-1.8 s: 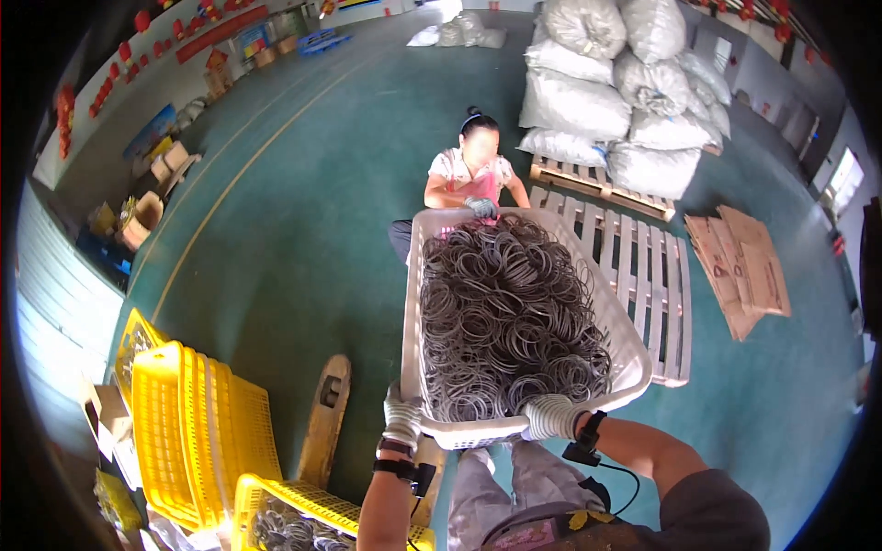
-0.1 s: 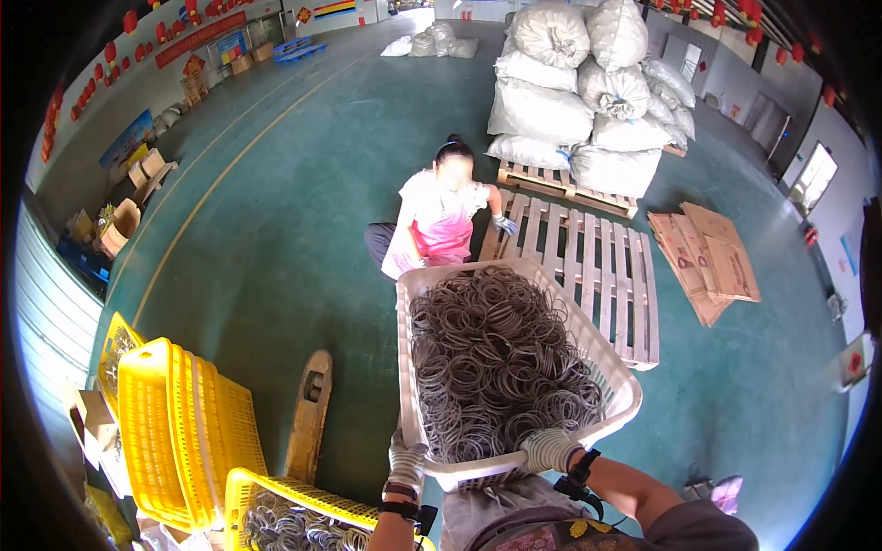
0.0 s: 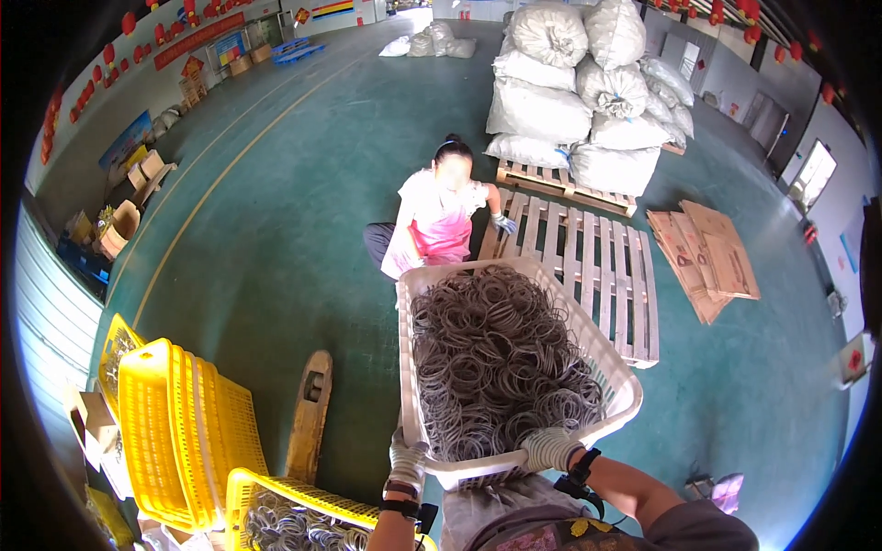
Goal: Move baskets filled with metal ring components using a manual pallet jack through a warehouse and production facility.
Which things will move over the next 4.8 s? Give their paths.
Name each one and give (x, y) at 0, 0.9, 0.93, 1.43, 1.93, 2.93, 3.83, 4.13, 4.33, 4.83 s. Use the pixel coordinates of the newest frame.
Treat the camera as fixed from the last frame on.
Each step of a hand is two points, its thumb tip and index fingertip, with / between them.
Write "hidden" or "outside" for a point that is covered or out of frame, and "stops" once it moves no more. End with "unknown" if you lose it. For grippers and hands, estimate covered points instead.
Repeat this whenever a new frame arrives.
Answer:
white basket of metal rings: (504, 365) (506, 367) (506, 367) (500, 369) (491, 374) (487, 368) (482, 408) (461, 419) (424, 409) (343, 415)
left hand: (424, 442)/(408, 425) (429, 433)/(411, 418) (428, 433)/(412, 419) (425, 437)/(407, 422) (415, 440)/(397, 430) (394, 448)/(375, 435) (434, 502)/(406, 493) (441, 502)/(416, 497) (416, 497)/(390, 495) (351, 539)/(345, 538)
right hand: (530, 463)/(534, 454) (530, 460)/(534, 453) (530, 460)/(534, 453) (525, 462)/(532, 455) (516, 460)/(521, 451) (506, 460)/(504, 449) (543, 474)/(539, 463) (545, 460)/(540, 448) (507, 447)/(502, 438) (403, 470)/(401, 467)

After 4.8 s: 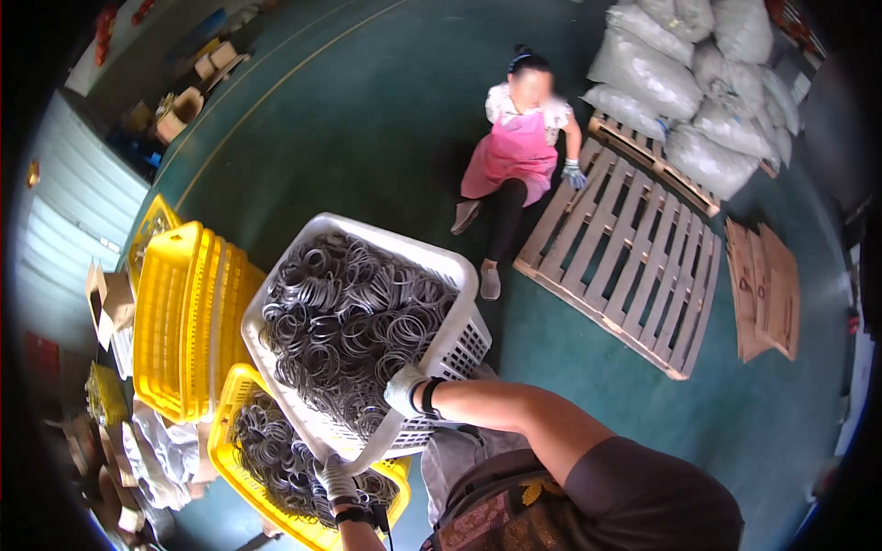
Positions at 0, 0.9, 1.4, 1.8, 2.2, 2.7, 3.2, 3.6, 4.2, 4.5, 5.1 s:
white basket of metal rings: (358, 335) (369, 339) (381, 344) (380, 333) stops
left hand: (332, 451)/(327, 449) (397, 471)/(375, 468) (451, 475)/(439, 473) (410, 466)/(405, 456) (399, 513)/(390, 505) (429, 503)/(420, 492) outside outside outside outside (446, 541)/(442, 534)
right hand: (404, 402)/(403, 397) (462, 416)/(464, 414) (502, 413)/(496, 407) (482, 421)/(483, 419) (557, 436)/(557, 435) (564, 419)/(564, 417) (580, 370)/(579, 363) (542, 402)/(541, 395) (560, 407)/(560, 401) (538, 287)/(543, 282) (525, 471)/(522, 467)

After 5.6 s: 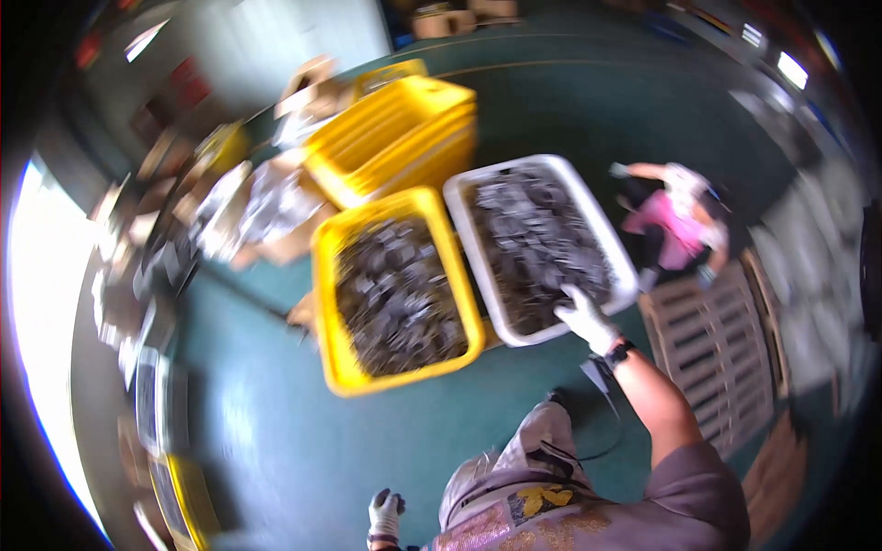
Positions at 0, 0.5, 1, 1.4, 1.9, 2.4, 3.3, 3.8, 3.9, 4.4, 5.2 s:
white basket of metal rings: (156, 402) (156, 402) (156, 402) (156, 402) (156, 402) (156, 402) (156, 402) (168, 367) (177, 375) (200, 363) (212, 368)
pair of thin metal rings: hidden hidden (241, 427) (241, 427) (241, 427) (241, 427) (210, 397) hidden hidden hidden hidden
thin metal ring: hidden hidden hidden hidden hidden (251, 355) (227, 357) (208, 289) (217, 299) (226, 288) hidden
left hand: (396, 490)/(390, 483) (454, 541)/(449, 538) (466, 529)/(463, 528) (387, 518)/(390, 518) (311, 447)/(318, 463) (314, 406)/(315, 428) (234, 399)/(235, 401) (222, 385)/(230, 403) (231, 399)/(240, 410) (259, 388)/(264, 392) (293, 344)/(297, 344)
right hand: (564, 311)/(568, 290) (609, 361)/(612, 363) (349, 355)/(350, 350) (304, 363)/(307, 359) (225, 346)/(228, 345) (250, 336)/(246, 335) (222, 350)/(223, 348) (216, 286)/(213, 274) (221, 289)/(224, 278) (229, 281)/(233, 280) (201, 298)/(201, 301)

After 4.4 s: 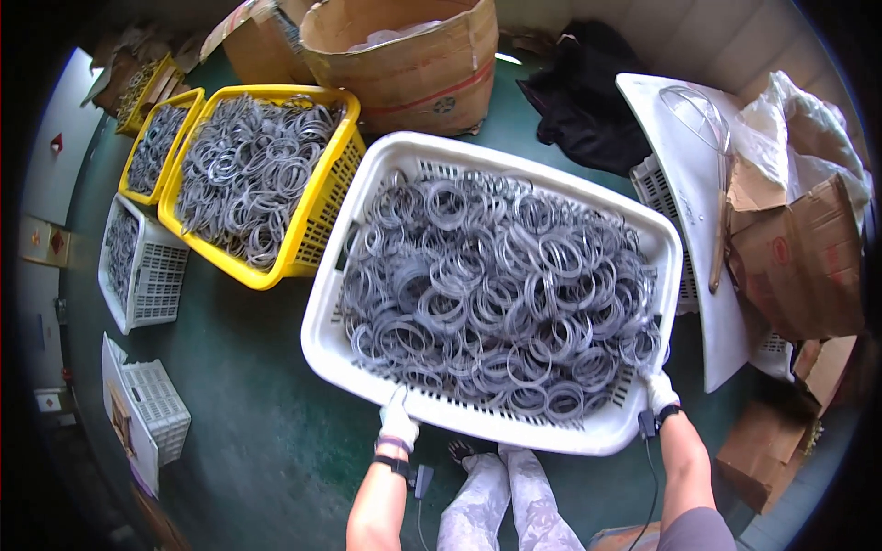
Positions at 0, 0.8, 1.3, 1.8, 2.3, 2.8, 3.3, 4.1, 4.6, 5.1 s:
white basket of metal rings: (496, 292) (416, 426) outside (266, 538) outside outside outside outside outside outside
left hand: (402, 392)/(399, 388) (417, 507)/(418, 504) (481, 519)/(488, 512) outside outside outside outside outside outside (268, 511)/(272, 510)
right hand: (640, 376)/(640, 369) (630, 382)/(628, 368) (545, 472)/(542, 452) (291, 282)/(291, 278) (184, 472)/(186, 469) (211, 543)/(211, 543) outside outside (288, 509)/(287, 495) (311, 427)/(322, 424)

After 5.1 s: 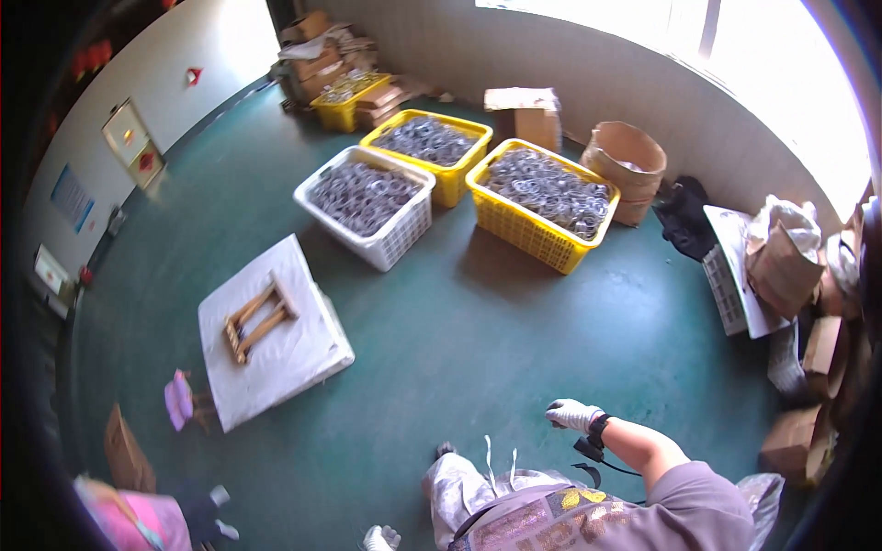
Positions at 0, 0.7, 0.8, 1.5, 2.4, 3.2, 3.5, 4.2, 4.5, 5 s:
yellow basket of metal rings: (544, 197) (544, 197) (544, 197) (541, 218) (553, 250) (466, 369) (407, 458) (374, 490) (366, 460) (355, 480)
left hand: (376, 523)/(383, 523) (459, 245)/(455, 247) (459, 247)/(453, 250) (464, 268)/(460, 272) (524, 337)/(521, 342) (538, 476)/(529, 480) (504, 544)/(496, 545) outside outside outside
right hand: (545, 411)/(546, 414) (631, 290)/(630, 295) (627, 289)/(627, 293) (628, 286)/(629, 290) (660, 216)/(662, 215) (511, 206)/(507, 200) (408, 267)/(403, 262) (370, 289)/(382, 296) (397, 274)/(395, 271) (388, 291)/(394, 296)

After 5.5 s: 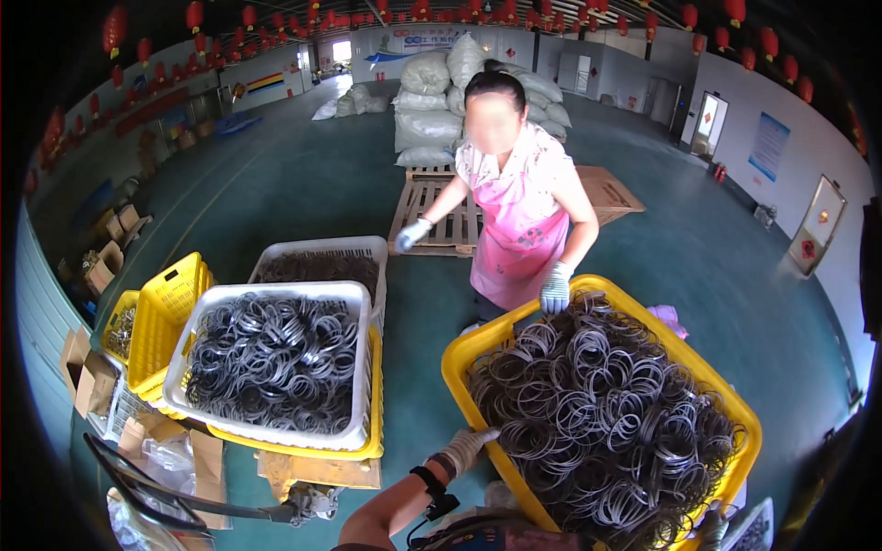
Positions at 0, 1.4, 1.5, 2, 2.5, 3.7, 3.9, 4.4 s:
yellow basket of metal rings: (606, 420) (426, 228) (397, 222) (336, 260) (337, 283) (325, 247) stops
left hand: (497, 429)/(495, 428) (373, 291)/(370, 295) (346, 286)/(344, 291) (261, 361)/(265, 364) (274, 377)/(271, 384) (581, 523)/(573, 529) outside outside
right hand: (714, 493)/(708, 502) (577, 219)/(579, 224) (533, 194)/(535, 199) (443, 255)/(444, 256) (466, 299)/(464, 299) (357, 267)/(354, 264) (363, 275)/(364, 270) (258, 457)/(239, 443)

